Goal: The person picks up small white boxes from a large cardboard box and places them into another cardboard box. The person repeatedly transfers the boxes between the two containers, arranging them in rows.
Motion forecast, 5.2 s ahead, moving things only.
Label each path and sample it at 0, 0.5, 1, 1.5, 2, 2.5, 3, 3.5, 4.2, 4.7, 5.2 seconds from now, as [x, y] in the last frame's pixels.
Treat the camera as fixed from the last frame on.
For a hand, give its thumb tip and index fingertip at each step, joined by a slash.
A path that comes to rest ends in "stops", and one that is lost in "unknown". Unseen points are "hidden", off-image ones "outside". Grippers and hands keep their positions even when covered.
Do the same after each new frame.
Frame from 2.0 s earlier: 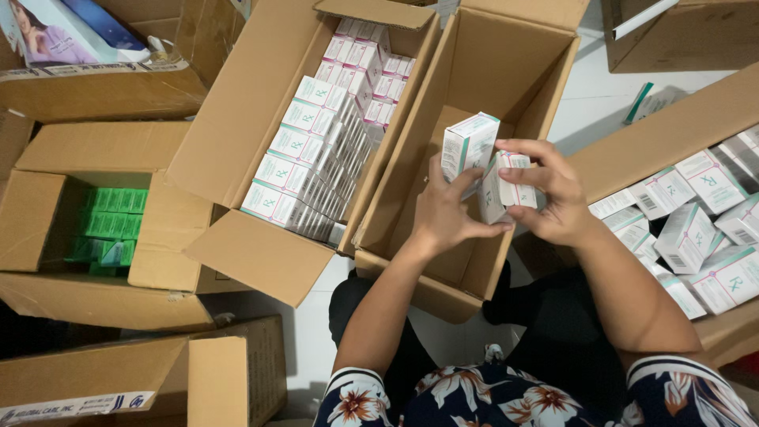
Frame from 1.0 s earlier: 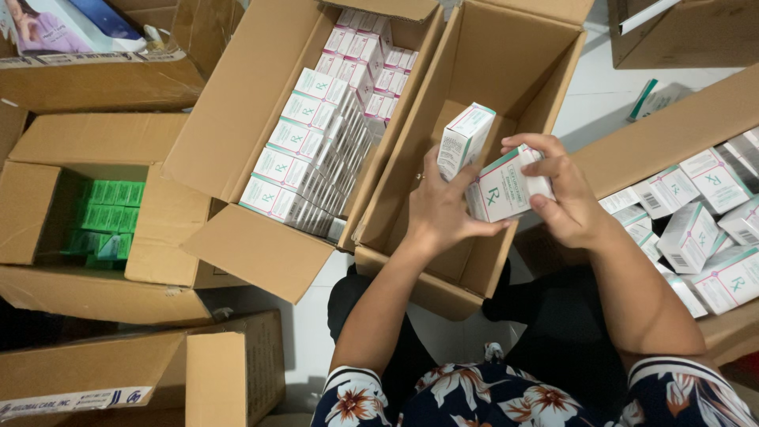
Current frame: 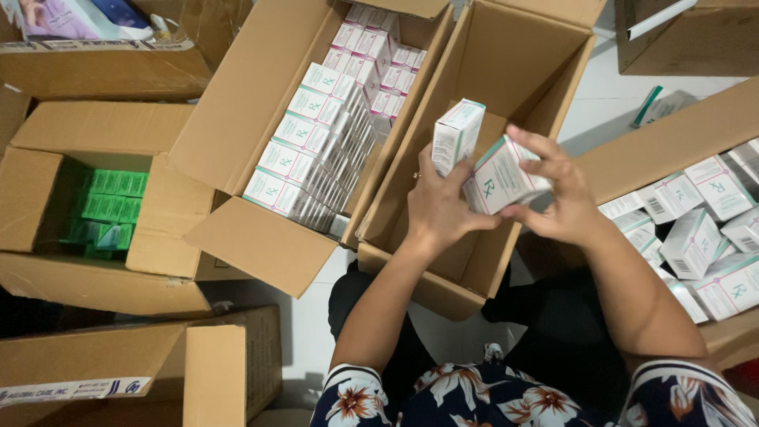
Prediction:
small white Rx medicine box: [458, 135] [458, 144] [483, 148] [487, 152] [488, 155] [473, 160] [493, 165] [468, 161] [353, 167] [356, 202] hidden
small white Rx medicine box: [506, 176] [542, 146] [525, 149] [520, 152] [518, 159] [517, 164] [512, 159] [466, 124] [357, 184] [355, 216] hidden
left hand: [498, 224]/[469, 162] [463, 167]/[412, 120] [494, 179]/[467, 139] [473, 164]/[480, 139] [465, 173]/[464, 141] [448, 171]/[473, 151] [461, 159]/[498, 156] [456, 164]/[429, 138] [259, 194]/[245, 185] [260, 196]/[252, 184] [276, 196]/[267, 182]
right hand: [498, 214]/[521, 164] [569, 122]/[567, 100] [549, 121]/[526, 116] [548, 120]/[524, 110] [556, 130]/[532, 107] [516, 150]/[516, 115] [526, 143]/[522, 118] [471, 168]/[481, 124] [339, 166]/[352, 171] [350, 204]/[357, 208] [363, 210]/[358, 204]

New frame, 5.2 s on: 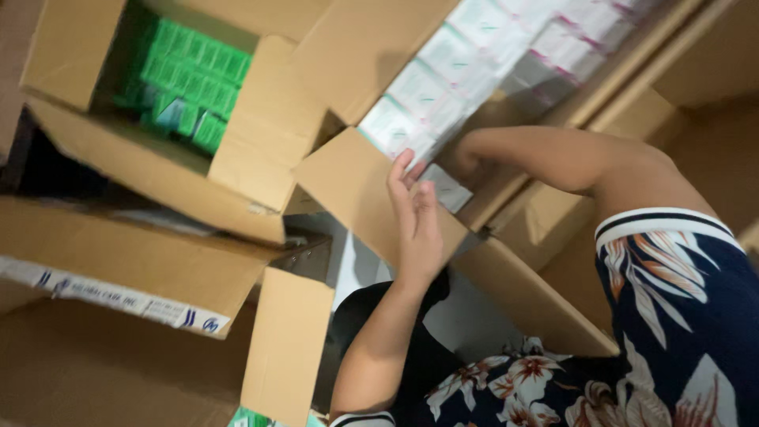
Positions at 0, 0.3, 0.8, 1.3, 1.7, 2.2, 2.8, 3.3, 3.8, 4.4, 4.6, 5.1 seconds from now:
small white Rx medicine box: hidden hidden hidden outside outside [671, 227] [554, 191] [570, 202] [645, 238] [586, 196] [599, 201] [606, 201]
small white Rx medicine box: hidden hidden hidden hidden hidden outside [714, 211] [661, 224] [681, 180] [673, 219] [664, 211] [712, 211]
left hand: [426, 185]/[408, 155] [508, 196]/[499, 159] outside outside outside [675, 234]/[666, 203] [546, 188]/[526, 157] [554, 189]/[561, 176] [640, 231]/[614, 204] [568, 189]/[601, 177] [579, 191]/[614, 183] [593, 199]/[578, 187]
right hand: [453, 183]/[445, 171] [489, 160]/[481, 139] outside outside outside outside [749, 240]/outside [651, 253]/[686, 240] [727, 224]/[659, 187] [723, 239]/[688, 194] [704, 223]/[672, 187] [741, 238]/[699, 191]

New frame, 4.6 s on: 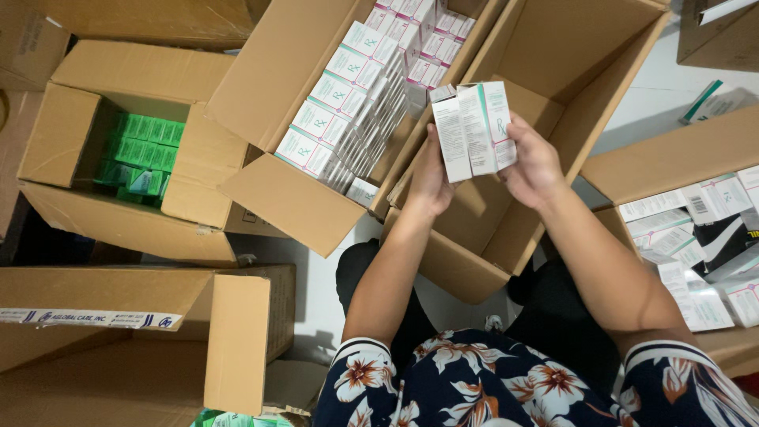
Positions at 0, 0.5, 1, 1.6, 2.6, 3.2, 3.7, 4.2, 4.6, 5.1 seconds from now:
small white Rx medicine box: [451, 135] [446, 130] [478, 131] [472, 132] [423, 164] [380, 103] [352, 157] [340, 166] [349, 174] [358, 188]
small white Rx medicine box: [487, 127] [504, 113] [514, 107] [501, 123] [463, 151] [415, 91] [376, 171] [373, 181] hidden hidden
left hand: [429, 128]/[460, 121] [432, 127]/[429, 126] [452, 138]/[460, 130] [460, 138]/[461, 139] [459, 149]/[438, 127] [448, 157]/[412, 119] [418, 174]/[397, 142] [417, 173]/[400, 141] [412, 172]/[398, 141] [425, 151]/[414, 125]
right hand: [510, 126]/[490, 109] [518, 122]/[500, 105] [522, 114]/[503, 99] [506, 129]/[501, 99] [457, 180]/[464, 125] [411, 122]/[417, 63] [372, 174]/[371, 143] [387, 187]/[388, 170] [384, 183]/[383, 169] [373, 169]/[367, 155]

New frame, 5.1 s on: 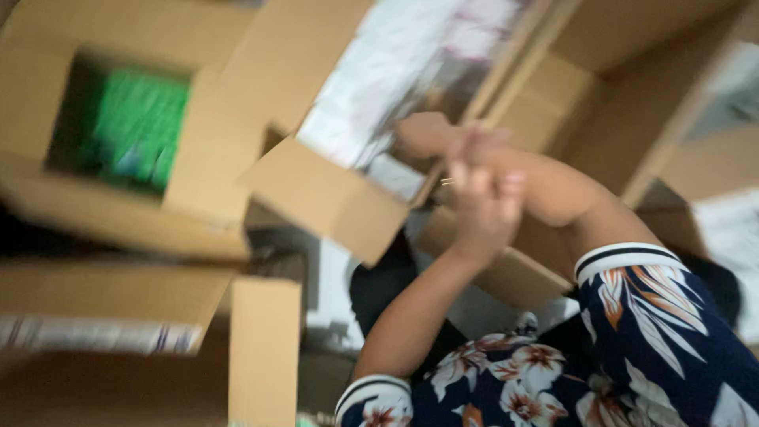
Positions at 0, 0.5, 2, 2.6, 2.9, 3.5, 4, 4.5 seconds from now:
small white Rx medicine box: hidden hidden [590, 186] [547, 150] [507, 150] [515, 157] [591, 167] [592, 173]
small white Rx medicine box: hidden hidden outside [693, 119] [588, 173] [556, 167] [543, 172] [532, 179]
left hand: [517, 170]/[500, 136] [638, 185]/[629, 158] [603, 179]/[586, 158] [555, 163]/[522, 123] [511, 165]/[480, 117] [543, 187]/[506, 126] [519, 187]/[528, 129] [506, 181]/[532, 143]
right hand: [409, 164]/[401, 146] [719, 169]/[726, 151] outside [647, 177]/[741, 91] [616, 199]/[597, 144] [618, 162]/[613, 126] [606, 182]/[607, 141] [610, 212]/[645, 147]

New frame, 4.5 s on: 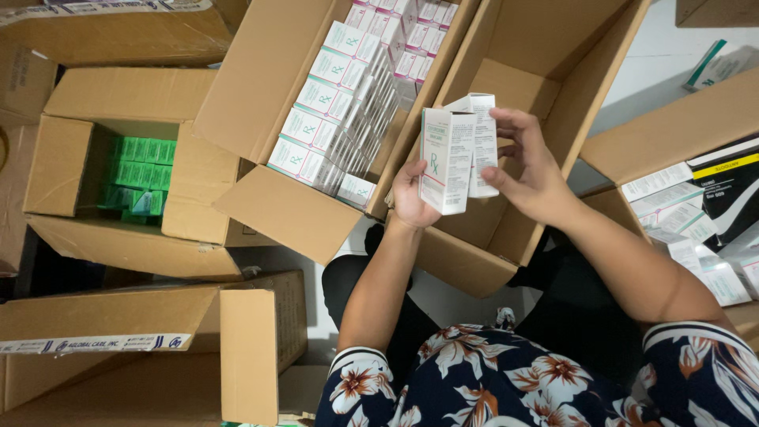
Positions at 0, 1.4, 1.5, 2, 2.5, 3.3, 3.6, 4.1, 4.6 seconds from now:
small white Rx medicine box: [479, 145] [419, 26] [418, 28] [419, 43] [426, 77] [341, 90] [336, 150] [357, 171] [372, 187]
small white Rx medicine box: [446, 160] [374, 44] [373, 47] [376, 60] [381, 91] [361, 84] [342, 127] [352, 155] [368, 177]
left hand: [421, 162]/[444, 130] [356, 55]/[383, 28] [355, 61]/[382, 32] [357, 70]/[382, 40] [355, 82]/[390, 65] [363, 105]/[322, 55] [290, 101]/[251, 80] [269, 102]/[243, 89] [281, 108]/[260, 94]
right hand: [482, 171]/[496, 114] [433, 137]/[452, 77] [423, 141]/[440, 85] [422, 149]/[439, 94] [424, 156]/[437, 106] [382, 104]/[385, 49] [347, 130]/[347, 120] [343, 149]/[357, 160] [363, 187]/[356, 173]

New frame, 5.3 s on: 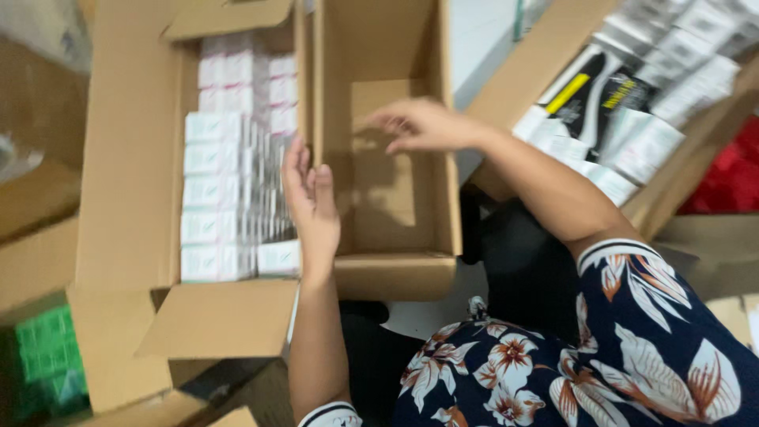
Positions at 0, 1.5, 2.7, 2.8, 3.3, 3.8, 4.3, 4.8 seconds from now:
small white Rx medicine box: hidden [427, 143] [409, 142] [409, 141] [399, 143] [362, 151] [372, 158] [387, 166]
small white Rx medicine box: hidden hidden [561, 118] [557, 124] [457, 158] [406, 139] [414, 139] [421, 146]
left hand: [321, 167]/[295, 139] [440, 164]/[421, 143] [419, 158]/[395, 137] [416, 156]/[382, 130] [384, 151]/[405, 140] [346, 164]/[367, 140] [354, 168]/[376, 146] [370, 176]/[387, 155]
right hand: [390, 152]/[371, 120] [527, 106]/[526, 83] [578, 117]/[570, 95] [565, 123]/[557, 99] [434, 136]/[427, 113] [416, 98]/[405, 82] [411, 97]/[377, 92] [409, 114]/[383, 110]

